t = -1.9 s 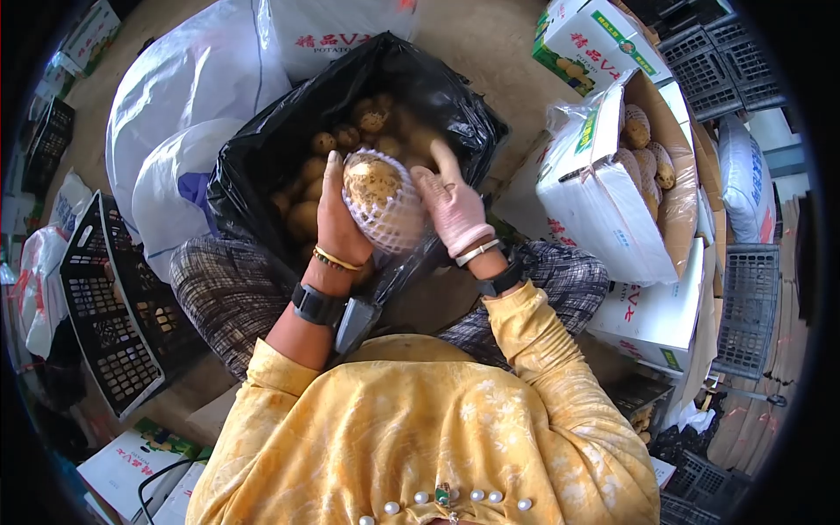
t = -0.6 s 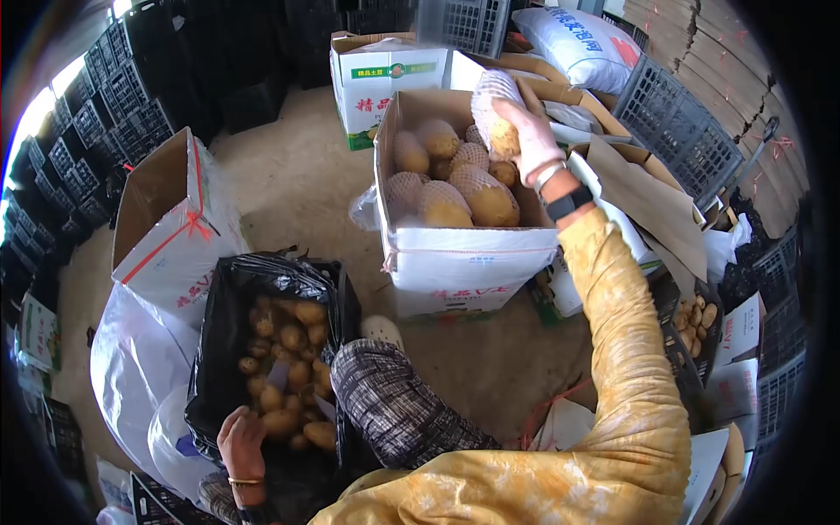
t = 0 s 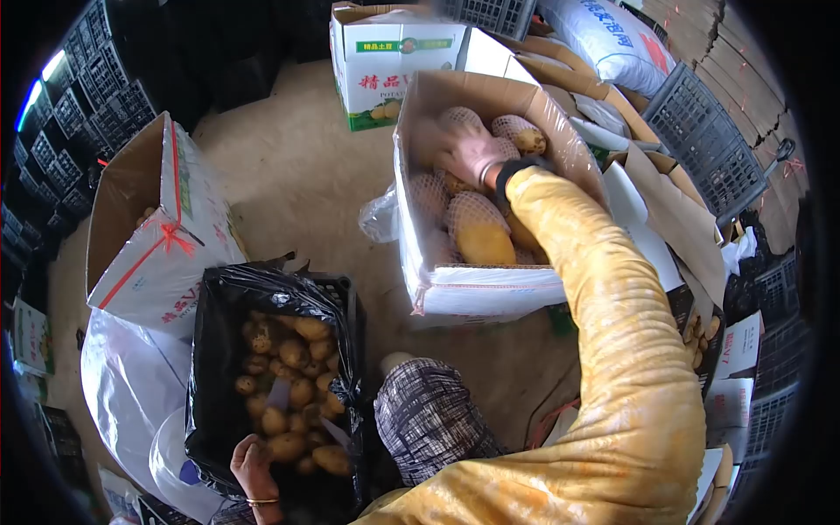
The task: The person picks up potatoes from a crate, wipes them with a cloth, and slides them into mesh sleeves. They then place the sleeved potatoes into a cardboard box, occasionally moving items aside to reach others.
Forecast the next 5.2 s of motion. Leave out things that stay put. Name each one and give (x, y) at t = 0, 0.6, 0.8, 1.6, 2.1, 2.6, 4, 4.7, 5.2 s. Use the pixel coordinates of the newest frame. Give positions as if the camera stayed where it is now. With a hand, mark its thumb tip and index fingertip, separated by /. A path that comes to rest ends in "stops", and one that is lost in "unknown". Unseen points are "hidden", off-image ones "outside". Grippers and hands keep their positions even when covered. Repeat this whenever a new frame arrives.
large yellow potato: hidden hidden hidden hidden hidden hidden hidden (244, 433) (222, 425)
left hand: (252, 446)/(254, 438) (258, 453)/(258, 444) (267, 441)/(268, 434) (272, 423)/(271, 415) (265, 432)/(261, 426) (269, 417)/(267, 410) (257, 375)/(266, 372) (256, 462)/(219, 410) (247, 460)/(228, 447)
right hand: (444, 165)/(442, 146) (533, 70)/(524, 39) (348, 494)/(345, 490) (293, 410)/(279, 407) (285, 412)/(271, 406) (284, 418)/(269, 412) (296, 434)/(292, 422) (258, 441)/(235, 383) (246, 415)/(214, 408)

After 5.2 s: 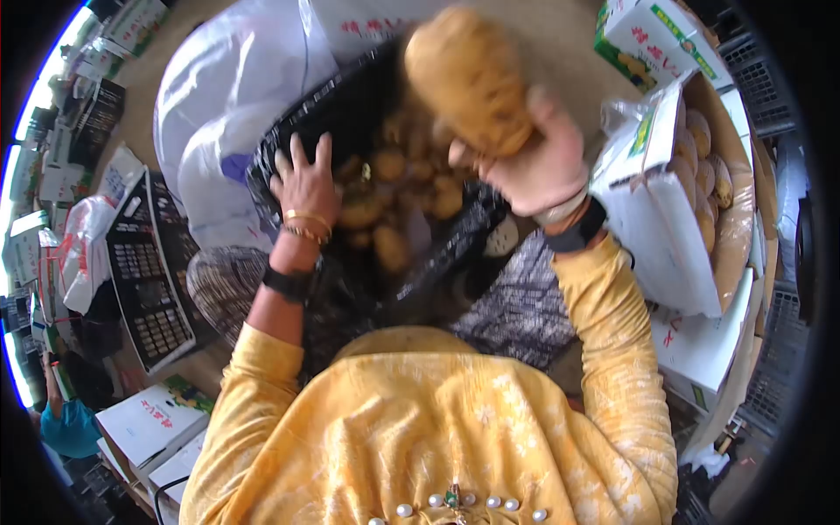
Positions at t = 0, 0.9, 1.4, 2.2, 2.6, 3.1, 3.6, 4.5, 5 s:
large yellow potato: (469, 81) (483, 99) (480, 100) (471, 153) (495, 130) (758, 164) hidden hidden hidden
white foam mesh sleeve: hidden (404, 84) (421, 112) (464, 154) (473, 122) (750, 156) hidden hidden hidden
left hand: (340, 175)/(336, 147) (430, 100)/(425, 98) (418, 126)/(432, 92) (436, 113)/(461, 109) (490, 173)/(500, 115) (605, 136)/(613, 97) (473, 160)/(486, 148) (716, 239)/(730, 238) (684, 244)/(698, 259)
right hand: (541, 91)/(472, 65) (516, 131)/(526, 62) (486, 157)/(504, 78) (560, 125)/(518, 83) (533, 182)/(567, 106) (780, 190)/(787, 181) (726, 192)/(728, 201) (712, 194)/(714, 200) (717, 187)/(721, 195)

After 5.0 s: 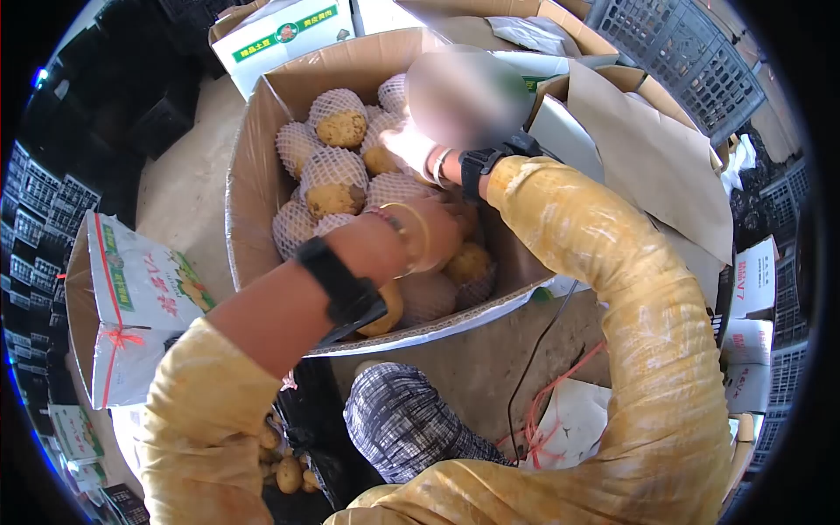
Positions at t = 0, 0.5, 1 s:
white cardboard potato box: (387, 197) (387, 197) (369, 207)
left hand: (431, 258)/(470, 227) (193, 225)/(199, 193) (300, 215)/(257, 179)
right hand: (392, 137)/(417, 118) (476, 65)/(485, 59) (391, 158)/(455, 118)

